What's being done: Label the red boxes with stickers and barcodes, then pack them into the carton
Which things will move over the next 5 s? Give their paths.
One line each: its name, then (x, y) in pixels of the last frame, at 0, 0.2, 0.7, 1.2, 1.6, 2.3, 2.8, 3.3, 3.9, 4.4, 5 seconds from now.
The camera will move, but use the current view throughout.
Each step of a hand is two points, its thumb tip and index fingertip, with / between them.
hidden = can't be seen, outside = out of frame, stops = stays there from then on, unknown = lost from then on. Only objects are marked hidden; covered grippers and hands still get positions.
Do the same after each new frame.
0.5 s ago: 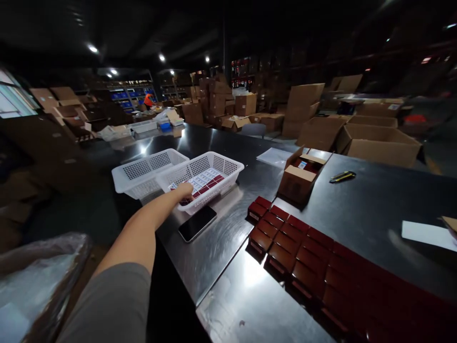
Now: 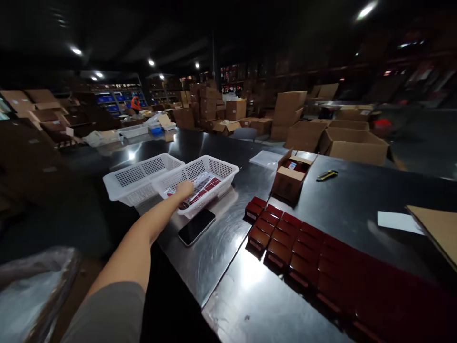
sheet of barcode stickers: (208, 173) (214, 166) (278, 285) (313, 339) (313, 304) outside outside (287, 338) (274, 335) (268, 319) (270, 322)
small barcode sticker: hidden hidden hidden hidden hidden hidden (385, 325) (375, 320) (375, 321) (367, 311) (367, 311)
small barcode sticker: hidden hidden hidden hidden hidden hidden hidden hidden hidden (296, 290) (334, 281)

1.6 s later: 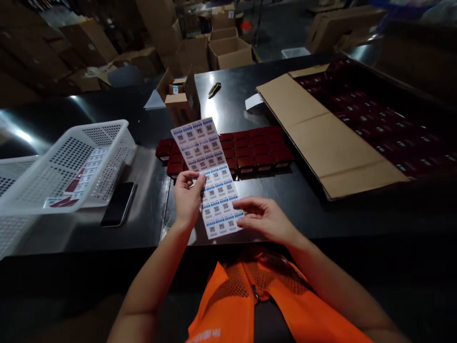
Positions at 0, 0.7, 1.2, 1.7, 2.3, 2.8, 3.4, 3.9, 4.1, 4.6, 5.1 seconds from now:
sheet of barcode stickers: (210, 178) (216, 227) (215, 214) (210, 208) (204, 213) (197, 209) (200, 209) (201, 209) (200, 210) (195, 204) (201, 208)
small barcode sticker: hidden hidden hidden hidden hidden (207, 184) (229, 160) (230, 163) (229, 164) (224, 162) (224, 162)
small barcode sticker: hidden hidden hidden hidden hidden hidden hidden hidden hidden (195, 181) (212, 163)
left hand: (205, 175)/(195, 176) (209, 201)/(209, 209) (222, 188)/(219, 196) (213, 181)/(213, 189) (207, 179)/(206, 187) (199, 182)/(201, 190) (202, 182)/(202, 192) (203, 183)/(203, 193) (202, 183)/(203, 192) (196, 178)/(200, 190) (200, 181)/(203, 192)
right hand: (236, 220)/(234, 206) (245, 208)/(245, 206) (249, 155)/(254, 144) (247, 158)/(255, 148) (245, 159)/(255, 147) (207, 184)/(206, 176) (227, 156)/(234, 146) (228, 161)/(236, 149) (228, 162)/(234, 150) (200, 176)/(199, 177) (209, 161)/(218, 148)

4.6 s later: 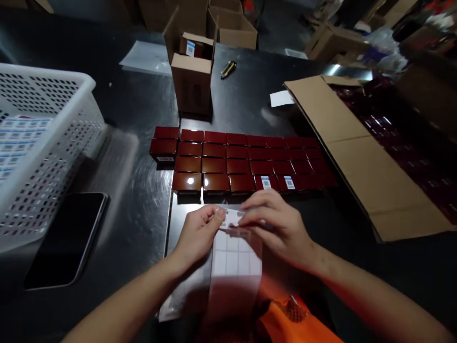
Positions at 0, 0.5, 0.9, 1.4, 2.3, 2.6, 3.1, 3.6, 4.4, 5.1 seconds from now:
sheet of barcode stickers: (236, 262) (237, 260) (236, 262) (236, 272) (242, 267) (240, 265) (232, 259) (231, 255) (230, 269) (234, 261)
small barcode sticker: (234, 218) (244, 181) stops
small barcode sticker: hidden hidden hidden (225, 228) (217, 180) stops
right hand: (245, 214)/(242, 215) (243, 178)/(253, 158) (240, 182)/(250, 164) (237, 232)/(230, 234) (214, 177)/(227, 155) (218, 186)/(230, 162) (253, 224)/(248, 212) (260, 226)/(255, 209) (185, 176)/(193, 151) (197, 179)/(208, 166)

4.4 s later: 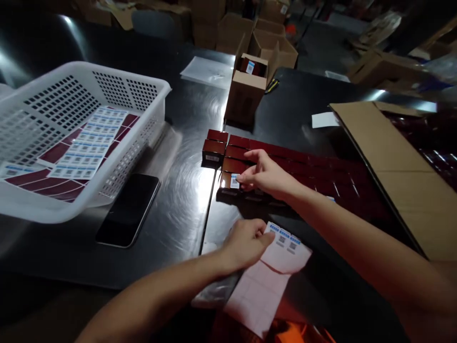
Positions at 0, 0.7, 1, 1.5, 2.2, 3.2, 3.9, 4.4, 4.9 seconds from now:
sheet of barcode stickers: (268, 276) (273, 269) (279, 261) (273, 251) hidden (280, 256) (281, 256) (280, 258) (279, 251)
small barcode sticker: hidden hidden hidden (286, 215) (239, 150) (235, 164) stops
small barcode sticker: hidden hidden hidden hidden hidden hidden (280, 216) (258, 143) (237, 152)
left hand: (274, 233)/(264, 243) (272, 225)/(262, 235) (269, 217)/(257, 231) (266, 212)/(257, 225) unknown
right hand: (235, 178)/(242, 157) (247, 182)/(256, 172) (298, 225)/(292, 222) (286, 210)/(284, 207) (241, 153)/(246, 148) (237, 163)/(245, 145) (277, 202)/(276, 197) (257, 144)/(267, 138) (235, 151)/(247, 134)

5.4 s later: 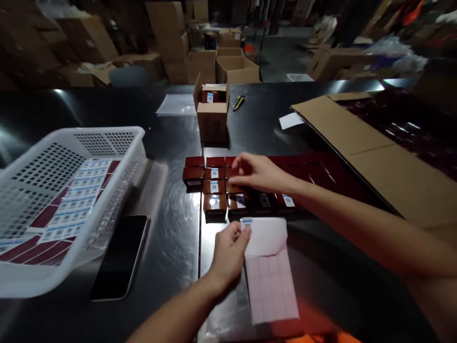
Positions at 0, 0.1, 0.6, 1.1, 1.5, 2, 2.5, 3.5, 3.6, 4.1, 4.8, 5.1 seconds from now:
sheet of barcode stickers: (269, 268) (269, 268) (273, 275) (271, 259) (271, 257) (267, 263) (280, 270) (271, 275) (274, 264) (261, 266) (258, 276) (259, 278)
small barcode sticker: hidden hidden (249, 234) (219, 159) (217, 162) stops
small barcode sticker: hidden hidden hidden hidden hidden hidden hidden hidden hidden (278, 237) (238, 187) (238, 187)
left hand: (253, 226)/(247, 243) (252, 225)/(247, 240) (245, 220)/(246, 240) (253, 224)/(247, 248) (252, 223)/(247, 248) (243, 218)/(243, 240) (232, 220)/(251, 223) (255, 241)/(253, 228) (250, 238)/(253, 225) (259, 234)/(247, 232) (262, 236)/(247, 239) (263, 236)/(252, 239)
right hand: (229, 185)/(234, 173) (243, 207)/(245, 197) (261, 237)/(257, 244) (217, 159)/(223, 142) (217, 161)/(222, 145) (246, 189)/(249, 176) (288, 237)/(277, 226) (296, 246)/(286, 243) (300, 250)/(288, 249) (280, 237)/(274, 233) (238, 184)/(240, 160) (238, 184)/(244, 164)

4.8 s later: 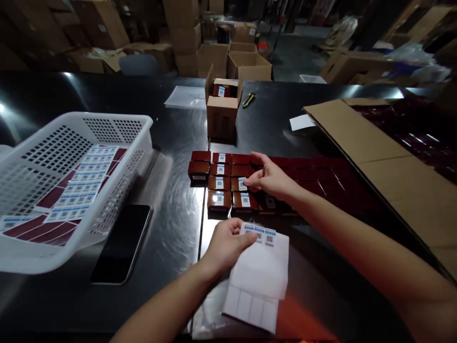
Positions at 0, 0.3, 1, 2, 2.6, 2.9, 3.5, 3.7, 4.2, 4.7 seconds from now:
sheet of barcode stickers: (257, 274) (259, 276) (263, 263) (259, 258) (261, 263) (260, 267) (260, 263) (264, 264) stops
small barcode sticker: hidden hidden (265, 229) (241, 170) stops
small barcode sticker: hidden hidden hidden hidden (275, 198) (266, 169) stops
small barcode sticker: hidden hidden hidden hidden hidden (247, 226) (246, 223) (250, 225) (276, 205) (266, 184)
left hand: (265, 235)/(248, 237) (266, 236)/(253, 237) (258, 225)/(248, 228) (260, 226)/(246, 230) (258, 221)/(247, 234) (258, 224)/(247, 238) (256, 223)/(247, 234) (256, 223)/(251, 235) (252, 219)/(246, 235) (252, 219)/(245, 237)
right hand: (243, 181)/(246, 157) (242, 181)/(250, 161) (271, 225)/(271, 227) (245, 171)/(252, 159) (277, 193)/(279, 194) (266, 165)/(275, 152) (262, 183)/(268, 169) (256, 228)/(256, 217) (280, 209)/(278, 211) (268, 182)/(275, 165)

